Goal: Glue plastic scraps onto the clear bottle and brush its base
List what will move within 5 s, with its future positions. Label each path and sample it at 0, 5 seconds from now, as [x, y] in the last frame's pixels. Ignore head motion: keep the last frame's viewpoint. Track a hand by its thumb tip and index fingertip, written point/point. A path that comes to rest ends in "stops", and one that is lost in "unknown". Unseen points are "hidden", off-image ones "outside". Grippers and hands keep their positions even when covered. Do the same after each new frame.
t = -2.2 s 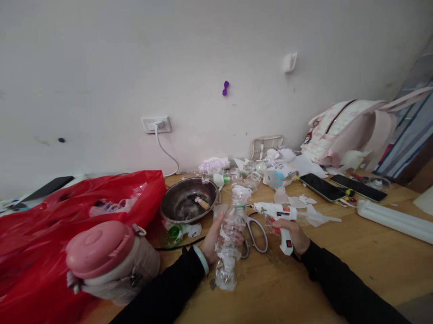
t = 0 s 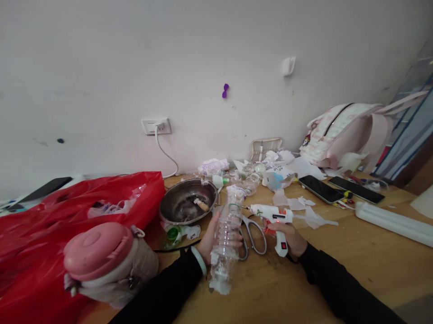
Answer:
white hot glue gun: [275, 219] [273, 209]
right hand: [265, 222]/[262, 225] [185, 215]/[182, 218]

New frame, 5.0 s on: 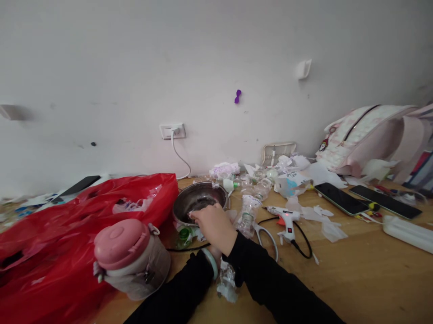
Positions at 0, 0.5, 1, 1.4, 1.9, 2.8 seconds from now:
wooden-handled brush: hidden hidden [206, 190] [251, 170] [265, 177] [249, 193]
right hand: [196, 217]/[193, 220] [189, 221]/[180, 218] [211, 189]/[207, 188] [262, 163]/[258, 164] [276, 167]/[273, 170] [254, 192]/[258, 199]

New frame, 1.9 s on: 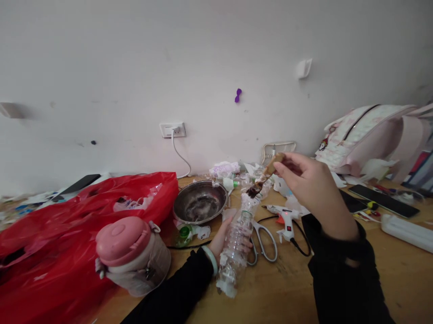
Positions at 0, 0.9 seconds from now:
wooden-handled brush: [265, 176] [250, 192]
left hand: [232, 213]/[250, 235] [226, 213]/[245, 224]
right hand: [276, 165]/[273, 169] [254, 191]/[258, 198]

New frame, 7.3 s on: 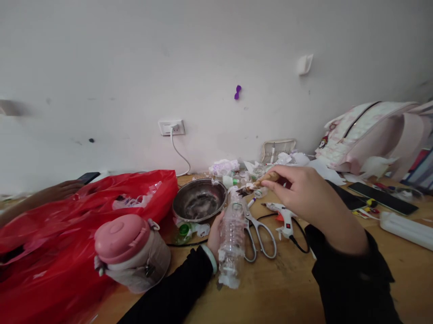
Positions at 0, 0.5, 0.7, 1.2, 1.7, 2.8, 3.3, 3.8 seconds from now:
clear plastic bottle with white scraps: [232, 238] [233, 231] [233, 229] [234, 229] [234, 229] [233, 226] [233, 227] [230, 229]
wooden-handled brush: [257, 184] [242, 241] [240, 214] [237, 212] [245, 183] [241, 226] [243, 208] [242, 240]
right hand: [265, 183]/[266, 188] [249, 231]/[264, 236] [245, 200]/[257, 208] [245, 199]/[254, 208] [244, 184]/[251, 192] [243, 216]/[249, 224] [252, 195]/[255, 201] [249, 222]/[246, 226]

